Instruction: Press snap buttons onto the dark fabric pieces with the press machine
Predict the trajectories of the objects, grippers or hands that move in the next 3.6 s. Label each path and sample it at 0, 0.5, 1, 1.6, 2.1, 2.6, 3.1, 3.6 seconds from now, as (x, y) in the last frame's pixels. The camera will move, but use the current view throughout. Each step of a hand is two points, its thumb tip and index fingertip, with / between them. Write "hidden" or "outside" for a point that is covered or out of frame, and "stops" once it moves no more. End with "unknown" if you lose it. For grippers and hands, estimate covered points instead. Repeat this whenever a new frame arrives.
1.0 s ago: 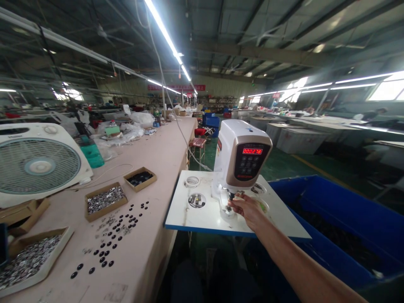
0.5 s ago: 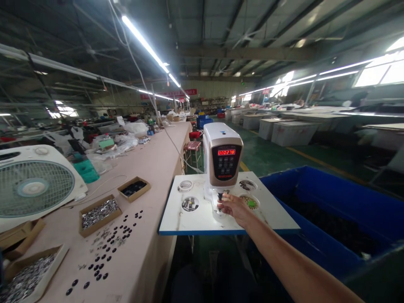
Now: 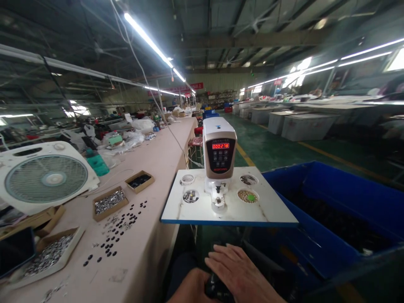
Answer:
dark patterned fabric piece: (218, 289) outside (231, 262) (220, 226) (221, 225) (218, 226) stops
left hand: outside/(217, 301) (224, 281)/(216, 276) (224, 240)/(224, 240) (217, 200)/(217, 201) (218, 199)/(217, 200) (218, 199)/(216, 200) (215, 198)/(213, 199) (214, 199)/(213, 199)
right hand: outside/(207, 260) (229, 272)/(236, 279) (226, 237)/(231, 244) (220, 197)/(223, 203) (220, 197)/(223, 201) (220, 194)/(222, 199) (224, 194)/(222, 194) (224, 194)/(223, 194)

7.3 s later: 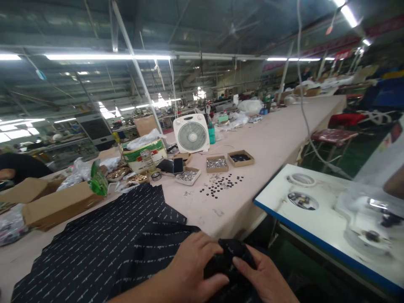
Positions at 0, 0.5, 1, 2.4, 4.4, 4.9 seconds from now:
dark patterned fabric piece: (177, 261) (234, 290) (257, 295) outside hidden outside
black snap button cap: hidden hidden hidden hidden (216, 197) (263, 268)
left hand: (223, 275)/(223, 251) (245, 268)/(244, 254) (266, 229)/(256, 238) (255, 284)/(253, 275) unknown
right hand: (233, 257)/(224, 247) (309, 279)/(296, 257) (285, 289)/(287, 230) (278, 268)/(272, 273) (219, 196)/(217, 199) (264, 270)/(264, 267)

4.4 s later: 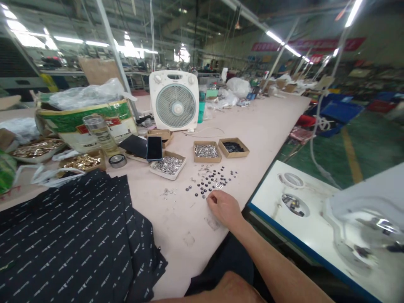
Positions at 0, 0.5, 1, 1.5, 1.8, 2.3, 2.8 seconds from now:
black snap button cap: (208, 199) outside outside outside outside hidden hidden
right hand: (212, 199)/(209, 202) outside outside outside outside outside outside

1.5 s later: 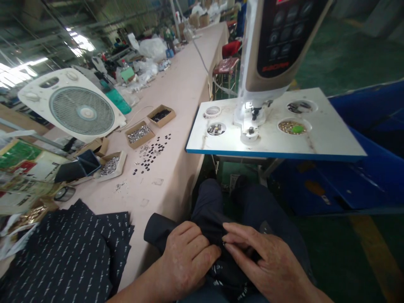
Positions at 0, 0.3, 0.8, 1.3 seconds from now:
dark patterned fabric piece: (211, 265) (214, 266) (220, 262) (218, 247)
left hand: (209, 254)/(220, 254) (210, 255)/(220, 255) (205, 247)/(213, 247) (215, 252)/(212, 249)
right hand: (232, 242)/(220, 227) (232, 243)/(219, 232) (225, 293)/(214, 232) (232, 250)/(211, 225)

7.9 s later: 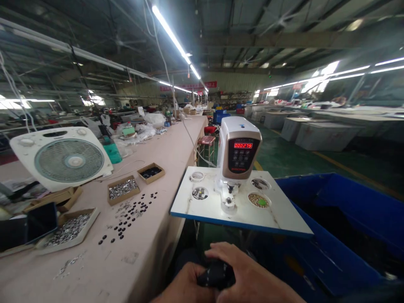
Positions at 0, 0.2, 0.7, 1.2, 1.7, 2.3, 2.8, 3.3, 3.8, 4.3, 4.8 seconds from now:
dark patterned fabric piece: (218, 276) (224, 275) (225, 258) (225, 241) (228, 231) (227, 233) (227, 235) (229, 235) (228, 235) stops
right hand: (222, 294)/(209, 250) (228, 287)/(227, 280) (235, 235)/(239, 243) (233, 213)/(238, 223) (231, 195)/(234, 201) (231, 194)/(232, 199) (233, 193)/(232, 199) (233, 194)/(233, 198) stops

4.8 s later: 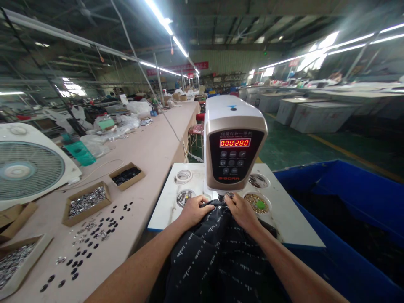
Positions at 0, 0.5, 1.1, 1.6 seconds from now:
dark patterned fabric piece: (216, 252) outside outside outside
left hand: (213, 206)/(209, 206) (215, 262)/(212, 262) outside outside
right hand: (226, 196)/(228, 204) (227, 235)/(228, 245) outside outside

